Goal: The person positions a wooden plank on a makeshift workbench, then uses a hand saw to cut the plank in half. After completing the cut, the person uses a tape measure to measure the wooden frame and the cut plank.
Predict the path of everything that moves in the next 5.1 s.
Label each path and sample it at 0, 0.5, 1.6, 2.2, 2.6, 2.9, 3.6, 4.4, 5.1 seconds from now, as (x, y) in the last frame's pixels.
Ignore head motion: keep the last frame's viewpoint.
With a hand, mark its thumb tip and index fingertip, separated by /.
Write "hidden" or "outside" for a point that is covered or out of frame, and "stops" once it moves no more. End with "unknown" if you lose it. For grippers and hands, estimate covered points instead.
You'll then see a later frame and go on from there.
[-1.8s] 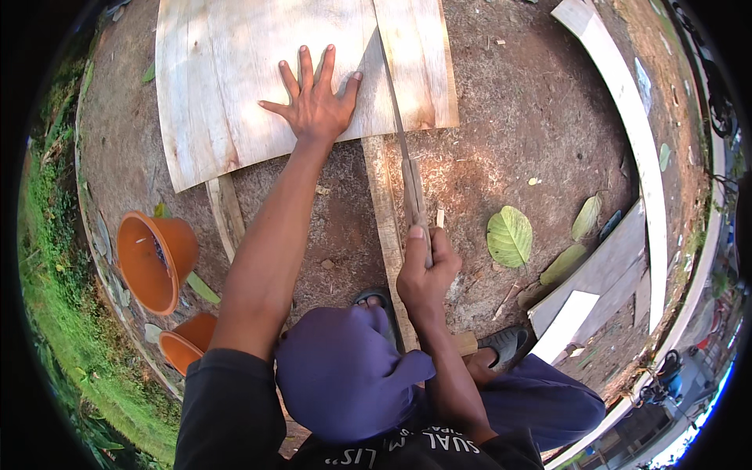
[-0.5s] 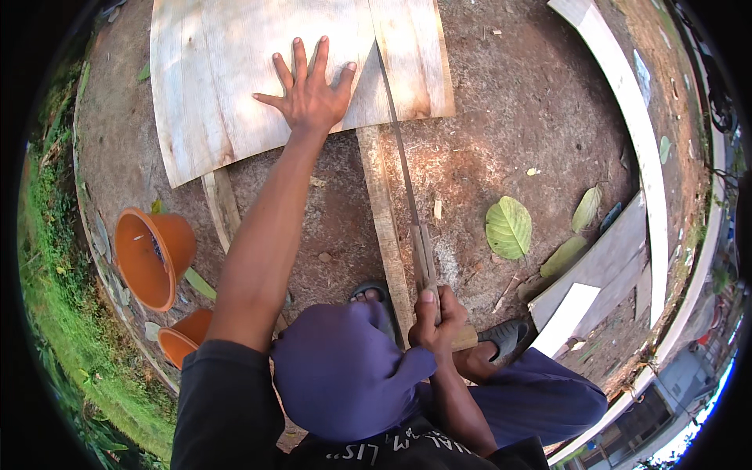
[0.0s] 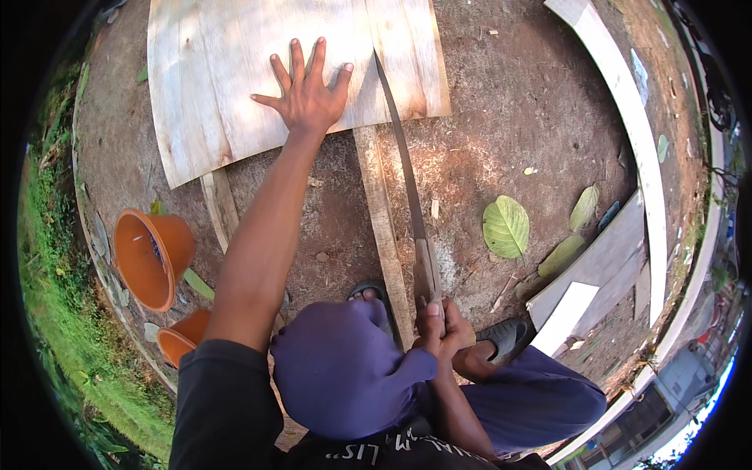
hand saw with wooden handle: (417, 223) (403, 159) (420, 233) (407, 174) (406, 179) (407, 185) (412, 216) (403, 178) (406, 167)
right hand: (428, 293)/(424, 308) (417, 246)/(416, 267) (437, 313)/(425, 323) (422, 258)/(419, 275) (423, 260)/(421, 282) (421, 270)/(419, 288) (423, 287)/(421, 303) (417, 255)/(415, 272) (415, 236)/(414, 246)

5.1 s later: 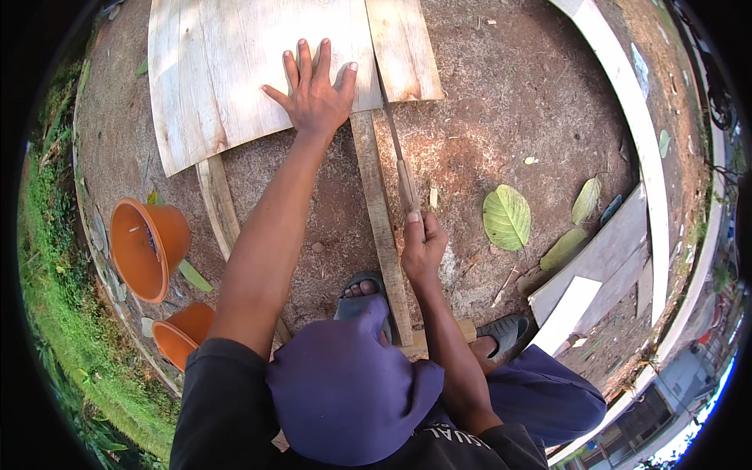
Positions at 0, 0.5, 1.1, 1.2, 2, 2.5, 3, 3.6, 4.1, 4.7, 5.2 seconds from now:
hand saw with wooden handle: (398, 153) (511, 142) (508, 147) (498, 143) (504, 151) (500, 165) stops
large plywood sheet: (268, 49) (268, 49) (233, 24) (220, 27) (94, 50) (76, 106) (259, 207) (447, 295) (631, 425) (284, 353) (304, 313)
right hand: (409, 223)/(408, 234) (474, 209)/(485, 214) (476, 223)/(490, 218) (464, 222)/(482, 211) (467, 224)/(481, 216) (449, 190)/(456, 185) (424, 182)/(391, 178) (486, 280)/(474, 259) (564, 380)/(569, 337) (476, 246)/(459, 221) (477, 247)/(471, 240)

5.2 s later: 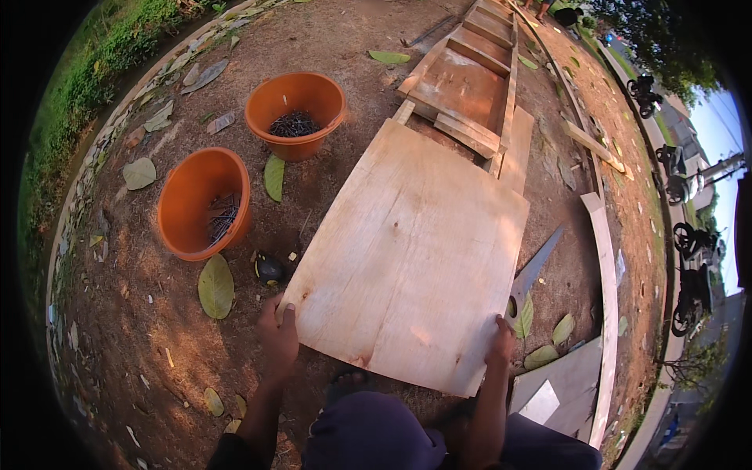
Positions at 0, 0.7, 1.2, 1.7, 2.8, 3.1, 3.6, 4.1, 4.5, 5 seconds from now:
large plywood sheet: (411, 256) (411, 246) (414, 242) (424, 239) stops
left hand: (290, 305)/(286, 294) (287, 276)/(288, 270) (290, 284)/(284, 271) (299, 303)/(289, 277) (286, 295)/(280, 278) (287, 295)/(286, 284) (290, 297)/(287, 282) (283, 290)/(282, 279) (260, 285)/(262, 284) (281, 292)/(282, 287)
right hand: (501, 318)/(494, 317) (495, 303)/(497, 303) (493, 314)/(497, 315) (477, 337)/(474, 348) (482, 329)/(487, 330) (480, 329)/(480, 333) (477, 329)/(477, 334) (478, 329)/(483, 330) (485, 334)/(482, 339) (482, 332)/(474, 347)

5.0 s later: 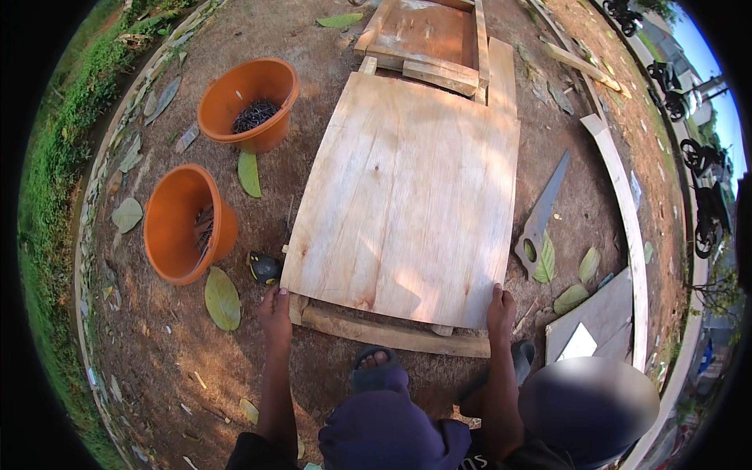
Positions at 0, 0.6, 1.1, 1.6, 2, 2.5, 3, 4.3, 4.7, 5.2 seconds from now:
large plywood sheet: (411, 197) (412, 177) (411, 177) (414, 179) (416, 182) (410, 180) (407, 179) (407, 192) stops
left hand: (281, 289)/(283, 284) (292, 267)/(286, 254) (275, 274)/(269, 269) (266, 279)/(264, 269) (337, 288)/(371, 260) (289, 259)/(287, 250) (290, 266)/(283, 254) (278, 269)/(279, 262) (272, 271)/(270, 263) (299, 273)/(291, 259)
right hand: (499, 285)/(495, 301) (501, 262)/(496, 275) (499, 264)/(504, 265) (496, 270)/(514, 259) (355, 332)/(357, 293) (492, 268)/(515, 254) (485, 273)/(507, 262) (492, 277)/(511, 268) (506, 257)/(519, 255) (506, 265)/(498, 269)

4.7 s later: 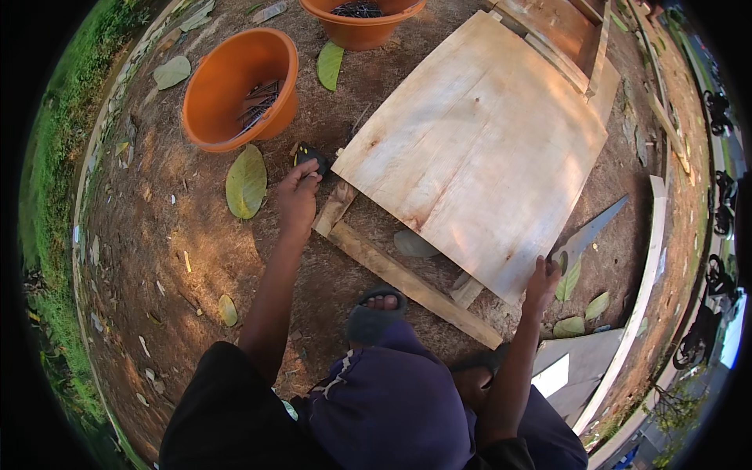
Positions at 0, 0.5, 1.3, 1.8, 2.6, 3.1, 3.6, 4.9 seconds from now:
large plywood sheet: (482, 153) (490, 151) (509, 147) (512, 151) (611, 238) (592, 218) (604, 223) (599, 216)
wooden beam: (337, 202) hidden hidden hidden (445, 99) (429, 88) (427, 88) (420, 92)
left hand: (315, 170)/(314, 161) (343, 183)/(339, 165) (347, 184)/(340, 163) (342, 176)/(339, 163) (366, 195)/(351, 168) (356, 190)/(337, 163) (357, 190)/(336, 164) (329, 172)/(330, 169)
right hand: (541, 257)/(550, 261) (537, 265)/(527, 265) (532, 263)/(526, 267) (541, 269)/(532, 269) (584, 323)/(577, 324) (576, 306)/(568, 309) (604, 311)/(598, 312) (588, 301)/(586, 306)

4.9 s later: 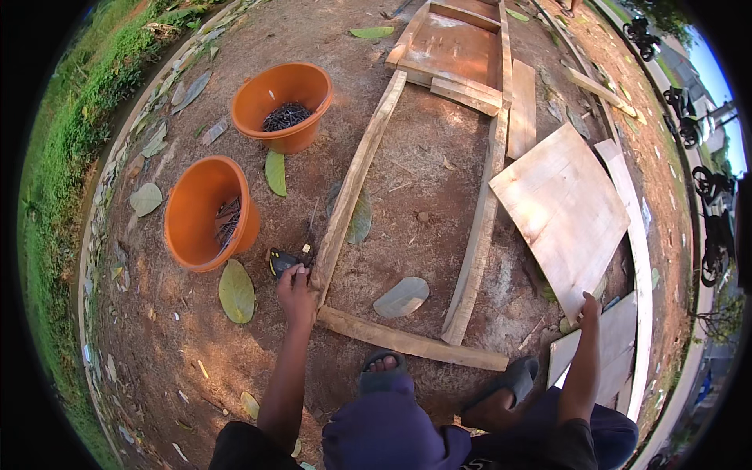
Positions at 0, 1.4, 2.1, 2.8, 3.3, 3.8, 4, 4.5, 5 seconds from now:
black and yellow tape measure: (282, 262) (271, 260) (390, 332) (393, 379) (395, 319) (370, 235) (366, 226) (359, 222) (327, 366)
wooden beam: (356, 176) (361, 179) (361, 179) (361, 179) (361, 179) (358, 179) (355, 181) (357, 176) (347, 196)
left hand: (303, 267)/(304, 264) (291, 263)/(257, 242) (381, 326)/(379, 312) (146, 188)/(150, 180) (302, 263)/(305, 263) (307, 281)/(313, 269) (307, 280)/(313, 271) (304, 280)/(312, 269) (278, 269)/(310, 265)
right hand: (585, 291)/(586, 296) (422, 300)/(427, 275) (382, 350)/(388, 304) (398, 396)/(373, 371) (390, 308)/(385, 298) (373, 210)/(365, 218) (369, 201)/(360, 211) (363, 196)/(353, 206) (323, 358)/(321, 350)

